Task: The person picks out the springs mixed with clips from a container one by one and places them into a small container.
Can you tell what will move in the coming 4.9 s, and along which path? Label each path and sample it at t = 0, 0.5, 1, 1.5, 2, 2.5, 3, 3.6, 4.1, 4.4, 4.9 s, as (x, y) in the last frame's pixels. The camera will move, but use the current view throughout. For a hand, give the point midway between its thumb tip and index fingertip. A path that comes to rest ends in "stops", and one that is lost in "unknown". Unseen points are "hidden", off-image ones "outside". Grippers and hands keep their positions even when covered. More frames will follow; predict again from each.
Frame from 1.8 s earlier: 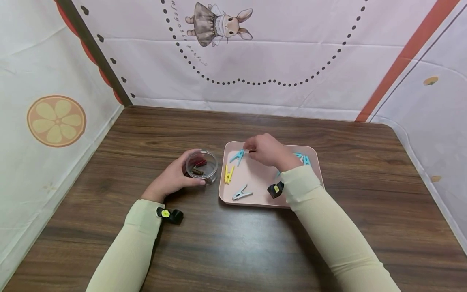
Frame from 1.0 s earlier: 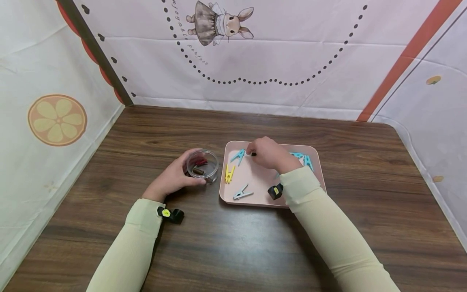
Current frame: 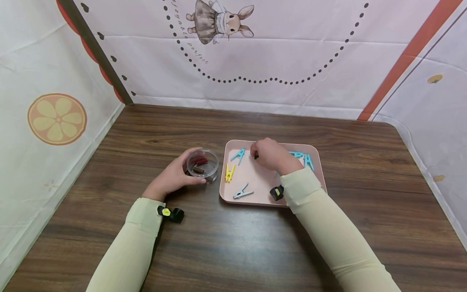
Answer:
dark green spring: (256, 157) (257, 156) (255, 153) (251, 152) (247, 152) (243, 152) (241, 155) (235, 156) (230, 156) (228, 156) (224, 157)
right hand: (251, 157) (252, 157) (249, 156) (245, 154) (241, 154) (237, 154) (234, 157) (229, 158) (222, 157) (219, 157) (214, 159)

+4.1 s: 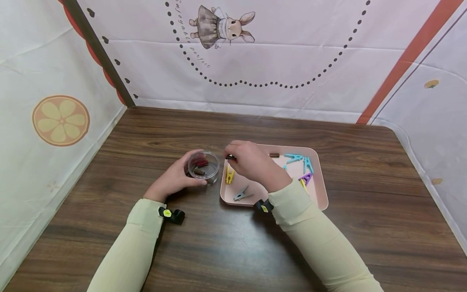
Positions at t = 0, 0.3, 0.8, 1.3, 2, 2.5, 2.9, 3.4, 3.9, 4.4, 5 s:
dark green spring: (231, 157) (229, 157) (226, 158) (221, 159) (207, 172) stops
right hand: (223, 159) (221, 159) (215, 160) (212, 161) (206, 161) (208, 162) (210, 161) (214, 157) (223, 154) (230, 152) (238, 150)

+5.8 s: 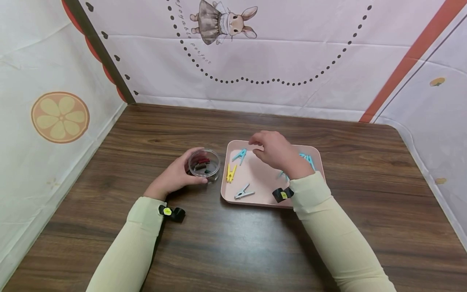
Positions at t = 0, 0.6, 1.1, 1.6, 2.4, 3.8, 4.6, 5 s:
right hand: (249, 148) (255, 148) (259, 148) (262, 150) (266, 153) (271, 157) (268, 156) (265, 155)

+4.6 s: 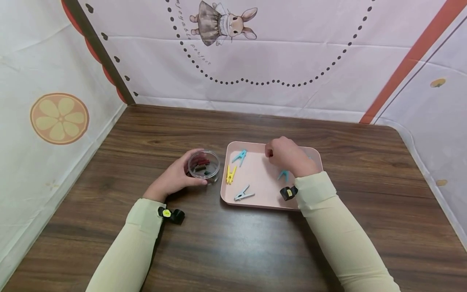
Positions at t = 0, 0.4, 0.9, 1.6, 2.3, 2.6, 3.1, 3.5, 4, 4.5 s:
brown spring: (271, 152) (269, 152) (268, 151) (264, 150) (259, 150) (256, 151) (250, 150) (247, 150) (243, 150) (239, 150)
right hand: (268, 157) (265, 156) (262, 155) (257, 152) (251, 153) (247, 152) (240, 151) (237, 150) (232, 149) (228, 150)

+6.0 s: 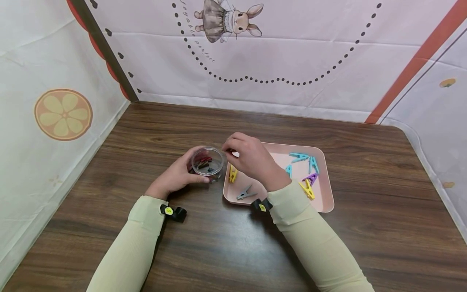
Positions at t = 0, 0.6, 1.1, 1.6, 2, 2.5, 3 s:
brown spring: (231, 152) (226, 154) (224, 156) (221, 158) stops
right hand: (221, 152) (217, 155) (213, 157) stops

